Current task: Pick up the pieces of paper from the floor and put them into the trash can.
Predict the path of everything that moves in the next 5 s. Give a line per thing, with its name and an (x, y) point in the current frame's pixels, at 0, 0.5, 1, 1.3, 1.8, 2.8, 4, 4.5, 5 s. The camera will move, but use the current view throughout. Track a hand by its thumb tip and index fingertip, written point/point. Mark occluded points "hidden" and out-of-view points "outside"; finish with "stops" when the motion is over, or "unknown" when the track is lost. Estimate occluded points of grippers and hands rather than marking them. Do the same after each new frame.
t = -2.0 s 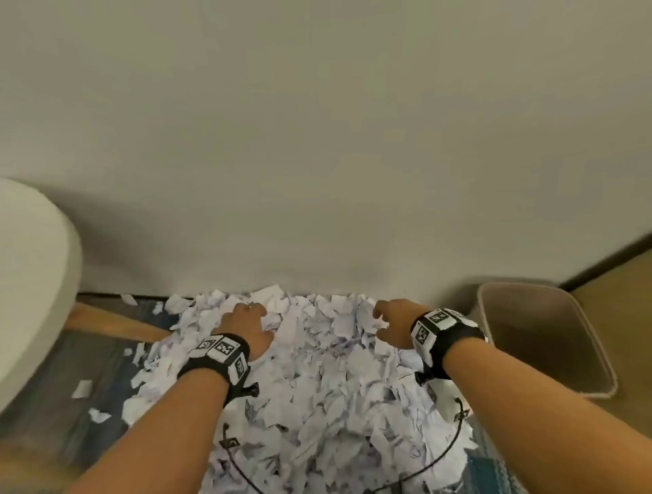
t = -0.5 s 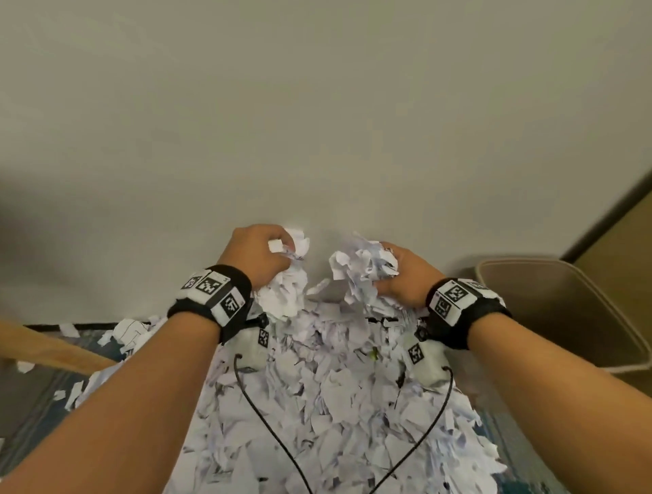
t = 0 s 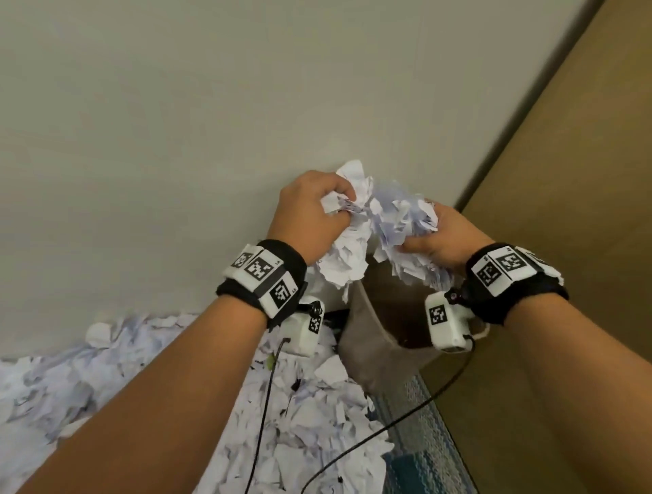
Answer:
handful of white paper scraps: (346, 224) (426, 251) (390, 320) hidden hidden hidden hidden hidden hidden
handful of white paper scraps: (405, 232) (433, 290) (405, 330) hidden hidden hidden hidden hidden hidden
handful of white paper scraps: hidden hidden hidden hidden hidden (106, 364) (111, 332) (149, 280) (254, 213)
handful of white paper scraps: hidden hidden hidden hidden hidden (209, 339) (196, 325) (231, 284) (306, 247)
left hand: (346, 215)/(354, 201) (421, 269)/(430, 233) (387, 251)/(395, 251) (280, 272)/(286, 273) (96, 376)/(78, 350) (81, 369)/(92, 364) (81, 350)/(95, 336) (126, 286)/(130, 277) (240, 228)/(249, 212)
right hand: (393, 248)/(395, 222) (420, 301)/(417, 272) (427, 257)/(432, 265) (329, 254)/(329, 256) (234, 394)/(255, 338) (211, 351)/(223, 317) (214, 339)/(210, 317) (241, 302)/(240, 284) (310, 258)/(307, 237)

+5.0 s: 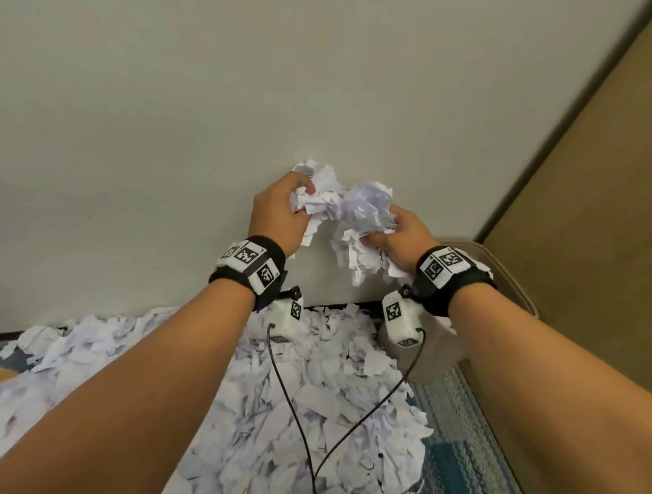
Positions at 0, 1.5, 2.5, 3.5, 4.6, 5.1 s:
handful of white paper scraps: (318, 196) (434, 301) hidden hidden hidden hidden
handful of white paper scraps: (365, 226) (449, 309) hidden hidden hidden hidden
left hand: (305, 209)/(314, 195) (432, 238)/(437, 239) (156, 375)/(139, 345) (113, 366)/(128, 350) (153, 411)/(144, 356) (148, 387)/(152, 375)
right hand: (364, 240)/(361, 221) (470, 243)/(464, 245) (274, 359)/(283, 324) (259, 335)/(262, 310) (247, 355)/(233, 334) (253, 399)/(234, 376)

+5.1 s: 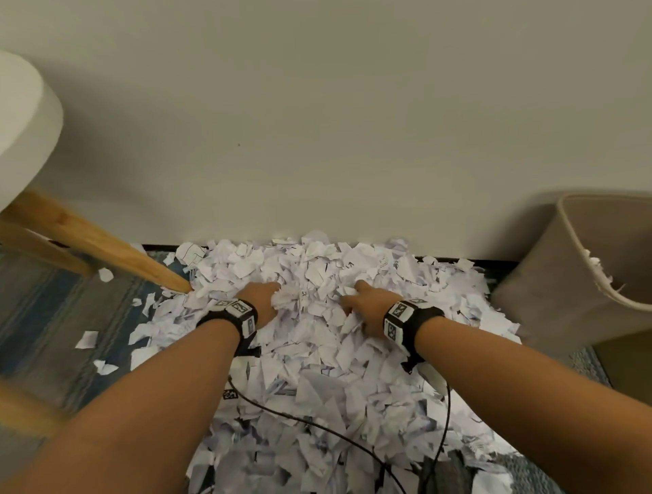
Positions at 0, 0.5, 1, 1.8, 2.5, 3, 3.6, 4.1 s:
handful of white paper scraps: (286, 300) (273, 253) (333, 215) (628, 169) (650, 219) (606, 260) hidden hidden
handful of white paper scraps: (344, 304) (373, 262) (419, 220) outside (650, 269) (627, 273) hidden hidden
left hand: (275, 306)/(276, 297) (260, 257)/(264, 258) (324, 218)/(332, 220) (594, 171)/(614, 151) (646, 235)/outside (619, 189)/(625, 192) (351, 215)/(353, 221) (186, 281)/(182, 298)
right hand: (366, 334)/(348, 311) (385, 278)/(376, 258) (429, 239)/(425, 224) outside (646, 254)/outside outside (426, 211)/(429, 218) (317, 282)/(320, 248)

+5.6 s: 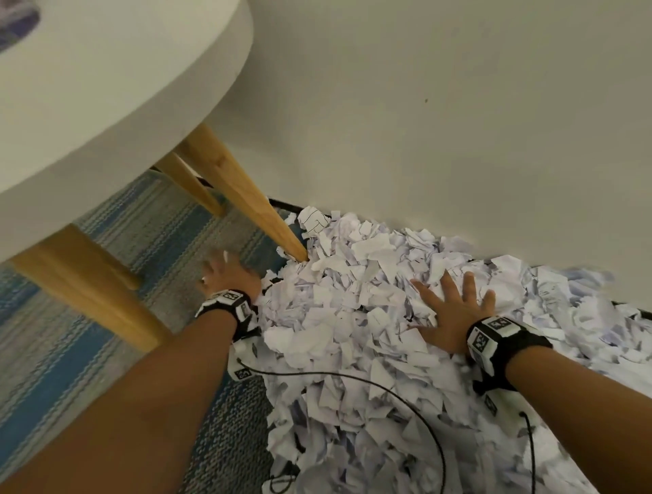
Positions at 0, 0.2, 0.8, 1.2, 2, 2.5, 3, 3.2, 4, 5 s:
handful of white paper scraps: hidden hidden hidden hidden (410, 264) (450, 235) (466, 245) (471, 257) outside outside
handful of white paper scraps: hidden hidden hidden hidden hidden hidden (526, 355) (560, 323) outside outside
left hand: (248, 269)/(233, 254) (248, 276)/(229, 269) (342, 303)/(336, 291) (327, 261)/(316, 256) (384, 276)/(402, 263) (421, 252)/(439, 245) (436, 261)/(454, 255) (437, 266)/(457, 257) outside outside
right hand: (410, 326)/(416, 280) (415, 330)/(417, 284) (435, 335)/(432, 299) (489, 293)/(490, 271) (506, 339)/(503, 312) (532, 355)/(541, 324) (539, 383)/(521, 341) (563, 342)/(561, 320) outside outside

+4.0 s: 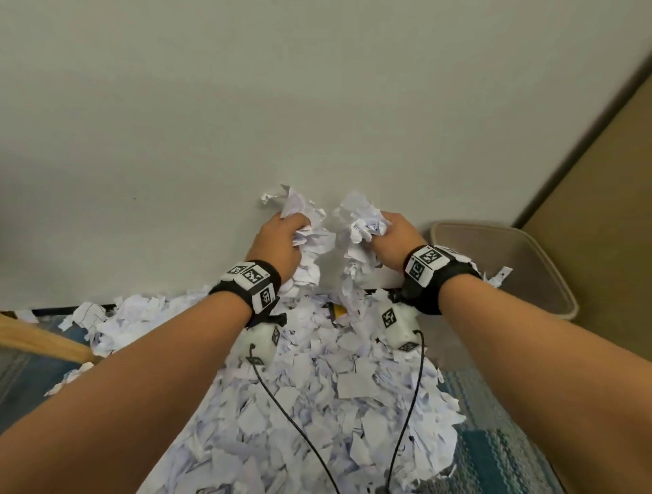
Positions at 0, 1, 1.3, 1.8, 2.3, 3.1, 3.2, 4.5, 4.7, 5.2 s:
handful of white paper scraps: (306, 232) (486, 213) (481, 221) (496, 276) (496, 276) hidden hidden hidden hidden hidden
handful of white paper scraps: (360, 234) (509, 249) (508, 248) (501, 287) (501, 287) hidden hidden hidden hidden hidden
handful of white paper scraps: hidden hidden hidden hidden hidden hidden hidden (222, 315) (236, 347) (222, 351)
handful of white paper scraps: hidden hidden hidden hidden hidden hidden hidden (276, 300) (262, 340) (248, 345)
left hand: (289, 242)/(308, 228) (475, 233)/(490, 213) (495, 251)/(500, 216) (515, 232)/(512, 224) (459, 249)/(459, 232) (329, 246)/(334, 249) (286, 267)/(291, 269) (207, 319)/(219, 303) (237, 375)/(233, 343) (207, 359)/(219, 343)
right hand: (361, 232)/(360, 240) (511, 255)/(510, 248) (497, 261)/(500, 244) (511, 258)/(498, 253) (510, 264)/(516, 268) (405, 239)/(408, 244) (378, 247)/(384, 250) (287, 312)/(288, 306) (267, 366)/(266, 315) (278, 365)/(258, 341)

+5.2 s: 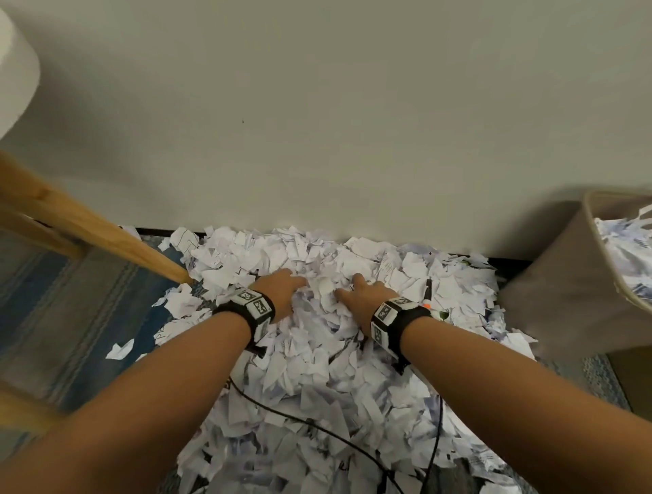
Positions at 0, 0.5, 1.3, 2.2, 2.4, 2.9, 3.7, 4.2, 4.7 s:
handful of white paper scraps: (305, 295) (294, 265) (482, 192) outside (630, 241) (636, 260) stops
handful of white paper scraps: (336, 295) (367, 264) (615, 165) outside outside outside stops
handful of white paper scraps: hidden hidden hidden hidden hidden hidden hidden (327, 356) (331, 300)
left hand: (292, 301)/(303, 287) (270, 267)/(277, 270) (454, 181)/(467, 196) (648, 276)/(648, 240) (632, 289)/(618, 270) outside (372, 270)/(363, 258) (318, 389)/(322, 309) (293, 309)/(301, 296)
right hand: (363, 320)/(342, 292) (372, 267)/(371, 264) (623, 162)/(614, 157) outside outside outside (446, 295)/(447, 270) (385, 434)/(330, 359) (381, 318)/(361, 298)

